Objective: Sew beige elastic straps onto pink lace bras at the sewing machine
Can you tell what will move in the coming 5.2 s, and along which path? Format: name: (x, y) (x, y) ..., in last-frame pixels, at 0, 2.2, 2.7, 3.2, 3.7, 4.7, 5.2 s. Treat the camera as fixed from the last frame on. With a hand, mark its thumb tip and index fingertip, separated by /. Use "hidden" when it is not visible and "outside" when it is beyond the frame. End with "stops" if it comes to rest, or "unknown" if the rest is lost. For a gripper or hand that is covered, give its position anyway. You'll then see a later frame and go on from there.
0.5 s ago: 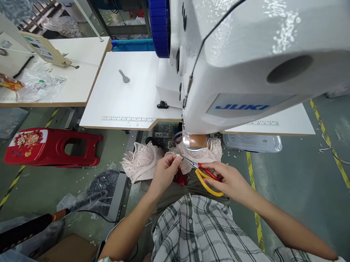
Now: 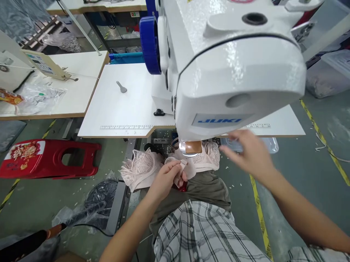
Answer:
pink lace bra: (189, 164) (189, 158) (192, 157) (193, 153) (196, 152) (210, 167) (216, 165)
left hand: (186, 163)/(185, 173) (194, 163)/(190, 154) (194, 162)/(191, 152) (190, 162)/(187, 147) (198, 161)/(193, 145) (224, 201)/(215, 170) (202, 179)/(211, 160)

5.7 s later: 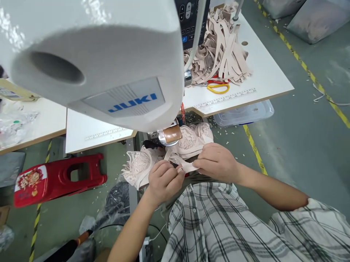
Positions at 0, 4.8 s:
left hand: (181, 169)/(186, 177) (203, 151)/(201, 150)
right hand: (195, 162)/(196, 170) (221, 112)/(225, 116)

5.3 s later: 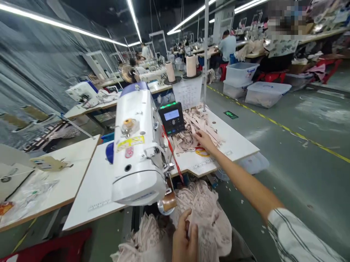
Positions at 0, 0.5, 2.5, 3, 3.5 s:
pink lace bra: (208, 227) hidden (171, 232) (175, 228) (176, 225)
right hand: (190, 132)/(196, 138) (185, 217)/(181, 195) unknown

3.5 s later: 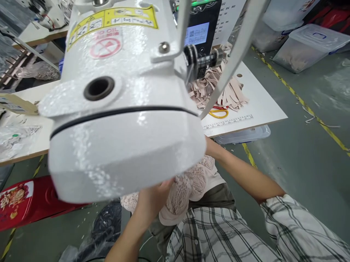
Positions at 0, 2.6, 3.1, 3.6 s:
pink lace bra: (185, 189) (194, 181) (187, 177) (183, 181)
left hand: (173, 168)/(175, 165) (185, 173)/(184, 159) (156, 167)/(160, 164) (158, 165)/(160, 178)

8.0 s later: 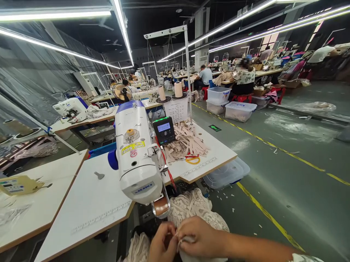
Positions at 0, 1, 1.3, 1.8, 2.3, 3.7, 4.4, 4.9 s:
pink lace bra: (203, 233) (178, 235) (179, 235) (178, 234) (174, 224) (185, 217) (187, 216) (174, 215)
beige elastic strap: (178, 237) (170, 221) (170, 223) (167, 221) (161, 209) hidden hidden hidden
right hand: (182, 249)/(183, 252) (172, 218)/(172, 224) (173, 223)/(175, 231) (170, 223)/(169, 227) (163, 204)/(169, 205) (165, 199)/(157, 195) unknown

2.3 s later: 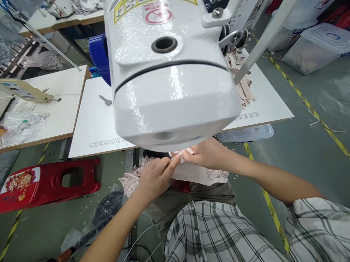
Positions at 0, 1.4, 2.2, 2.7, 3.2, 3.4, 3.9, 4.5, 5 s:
pink lace bra: (196, 173) (209, 168) (210, 167) (195, 163) (198, 192) (169, 196) (188, 176) (191, 176) (194, 176)
beige elastic strap: (181, 154) hidden hidden hidden (177, 180) (140, 182) (164, 166) (167, 171) (169, 166)
left hand: (165, 164)/(179, 157) (175, 161)/(180, 150) (172, 161)/(174, 149) (168, 160)/(168, 158) (170, 179)/(174, 184) (137, 189)/(142, 192) (162, 171)/(163, 174) (164, 174)/(169, 178) (173, 170)/(172, 181)
right hand: (185, 150)/(194, 155) (184, 143)/(175, 137) unknown

